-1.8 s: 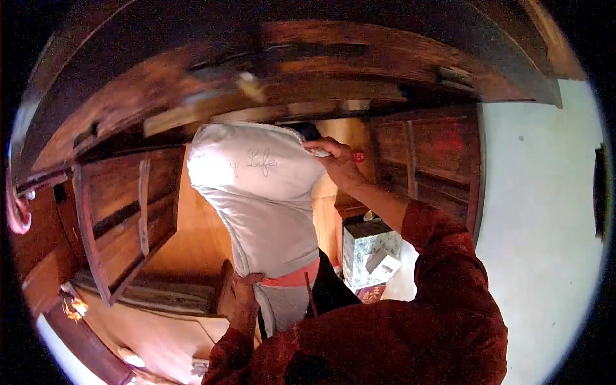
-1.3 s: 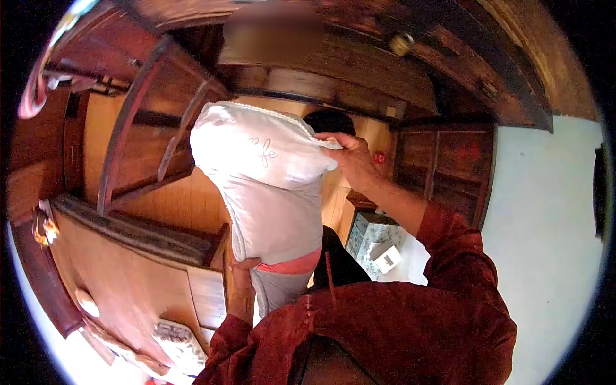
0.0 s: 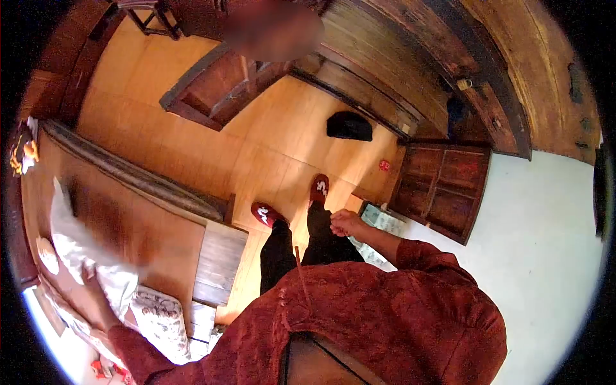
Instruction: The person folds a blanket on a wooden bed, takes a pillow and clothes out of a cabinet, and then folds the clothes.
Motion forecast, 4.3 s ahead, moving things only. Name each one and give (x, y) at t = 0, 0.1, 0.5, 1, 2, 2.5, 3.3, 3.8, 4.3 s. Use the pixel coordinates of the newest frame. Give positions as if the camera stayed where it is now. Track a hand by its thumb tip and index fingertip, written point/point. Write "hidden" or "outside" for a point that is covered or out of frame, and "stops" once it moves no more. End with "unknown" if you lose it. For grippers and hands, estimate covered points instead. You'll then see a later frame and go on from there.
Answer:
left hand: (94, 270)/(85, 261) (143, 250)/(135, 242) (269, 282)/(263, 270) (280, 294)/(275, 291) (300, 266)/(297, 268) (306, 260)/(302, 261) (301, 177)/(295, 172) (406, 114)/(406, 108) (440, 98)/(447, 96)
right hand: (331, 221)/(332, 218) (335, 241)/(338, 231) (351, 264)/(349, 259) (355, 277)/(351, 280) (361, 265)/(356, 270) (368, 257)/(362, 263) (360, 235)/(346, 236) (330, 218)/(338, 219) (285, 191)/(289, 202)

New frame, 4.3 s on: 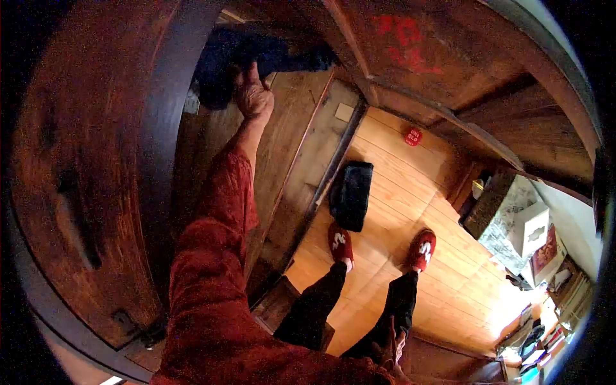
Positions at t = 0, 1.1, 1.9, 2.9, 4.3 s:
navy blue garment: (252, 56) (264, 103) (301, 101) (381, 371) outside
light grey long-sleeved shirt: (193, 98) (193, 98) (221, 95) (392, 328) hidden
left hand: (264, 80)/(253, 65) (226, 99)/(218, 92) (263, 125)/(248, 115) (354, 381)/(371, 351) outside
right hand: (382, 338)/(398, 330) (373, 338)/(391, 326) (377, 344)/(396, 328) (414, 335)/(408, 323) unknown

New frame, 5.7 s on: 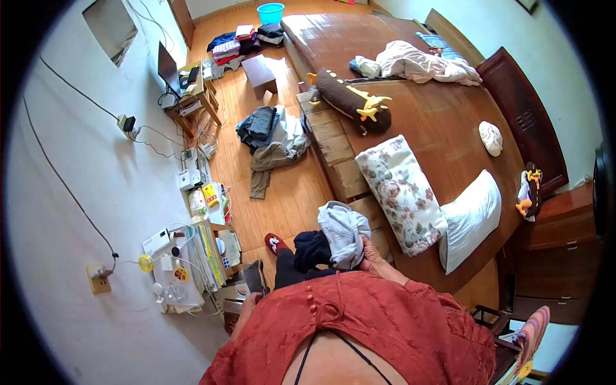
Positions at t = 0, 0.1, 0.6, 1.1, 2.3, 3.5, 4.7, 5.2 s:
navy blue garment: (311, 250) (307, 237) (275, 201) (262, 130) (341, 140) (417, 178) (417, 167) (417, 167)
light grey long-sleeved shirt: (344, 233) (338, 218) (298, 172) (280, 100) (295, 70) (356, 88) (365, 86) (364, 93)
left hand: (267, 298)/(262, 291) (259, 283)/(255, 277) (125, 101)/(191, 71) (227, 39)/(248, 44) (266, 55)/(274, 53) (342, 65)/(356, 79) (342, 69)/(347, 71) (349, 74)/(359, 76)
right hand: (356, 230)/(341, 233) (351, 215)/(338, 217) (308, 169)/(299, 174) (289, 101)/(286, 109) (343, 101)/(345, 102) (424, 190)/(438, 189) (401, 111)/(396, 110) (395, 128)/(398, 125)

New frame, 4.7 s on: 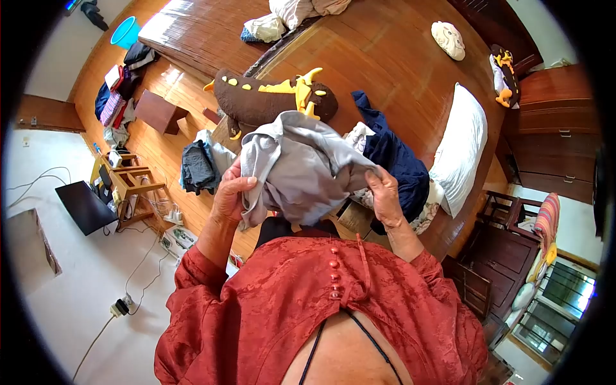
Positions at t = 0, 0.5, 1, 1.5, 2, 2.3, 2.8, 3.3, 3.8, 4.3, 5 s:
light grey long-sleeved shirt: (300, 168) (303, 171) (308, 193) (301, 193) (291, 195) (279, 197) (236, 196) (245, 186) (235, 184) (223, 210) (229, 196)
left hand: (254, 180)/(258, 151) (270, 188)/(282, 162) (273, 205)/(284, 176) (259, 188)/(267, 194) (261, 188)/(264, 183) (236, 184)/(236, 180) (233, 184)/(243, 159) (230, 191)/(243, 156) (172, 202)/(183, 158) (166, 239)/(185, 213) (116, 203)/(115, 180)
right hand: (367, 173)/(359, 167) (365, 184)/(365, 166) (334, 179)/(328, 176) (329, 188)/(326, 187) (309, 209)/(309, 207) (308, 213)/(312, 211) (261, 216)/(257, 215) (260, 200)/(264, 191) (280, 210)/(277, 203) (271, 208)/(266, 194) (278, 210)/(285, 197)

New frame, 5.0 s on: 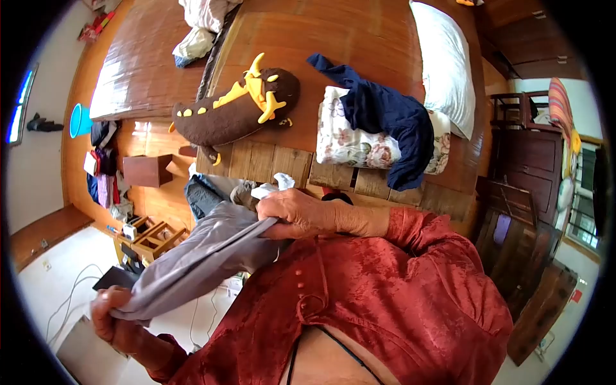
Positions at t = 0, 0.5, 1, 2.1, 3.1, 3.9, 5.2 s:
white pillow: (445, 65) (445, 65) (445, 65) (445, 65) (445, 65) (471, 80) (492, 128)
light grey long-sleeved shirt: (207, 255) (180, 237) (184, 160) (556, 173) (490, 208) (464, 175) (545, 172)
left hand: (124, 309)/(110, 296) (49, 272)/(25, 243) unknown
right hand: (264, 239)/(267, 221) (307, 235)/(304, 228) (377, 154)/(368, 146) (553, 196)/(553, 191) (495, 208)/(492, 204) (457, 112)/(454, 109) (561, 221)/(563, 216)

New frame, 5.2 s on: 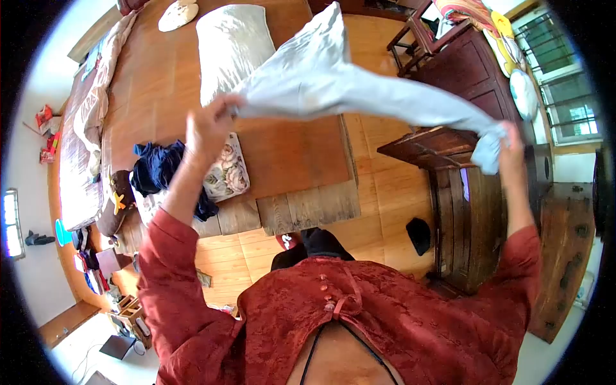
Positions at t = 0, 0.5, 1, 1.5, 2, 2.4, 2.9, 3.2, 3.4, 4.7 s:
light grey long-sleeved shirt: (322, 82) (304, 183) (292, 184) (295, 171) (300, 165) (300, 160) (300, 168) (297, 164) (299, 168) (290, 178)
left hand: (226, 111)/(238, 101) (270, 227)/(270, 227) (283, 245)/(282, 237) (279, 221)/(284, 223) (284, 201)/(279, 206) (281, 203)/(278, 201) (281, 207)/(273, 209) (301, 199)/(286, 187) (278, 201)/(263, 190) (285, 232)/(271, 239)
right hand: (503, 134)/(502, 122) (393, 234)/(389, 230) (329, 194)/(328, 194) (301, 225)/(287, 209) (344, 161)/(341, 153) (333, 112)/(334, 104) (326, 108)/(327, 97) (326, 109)/(327, 103) (326, 109)/(325, 104) (316, 175)/(305, 170)

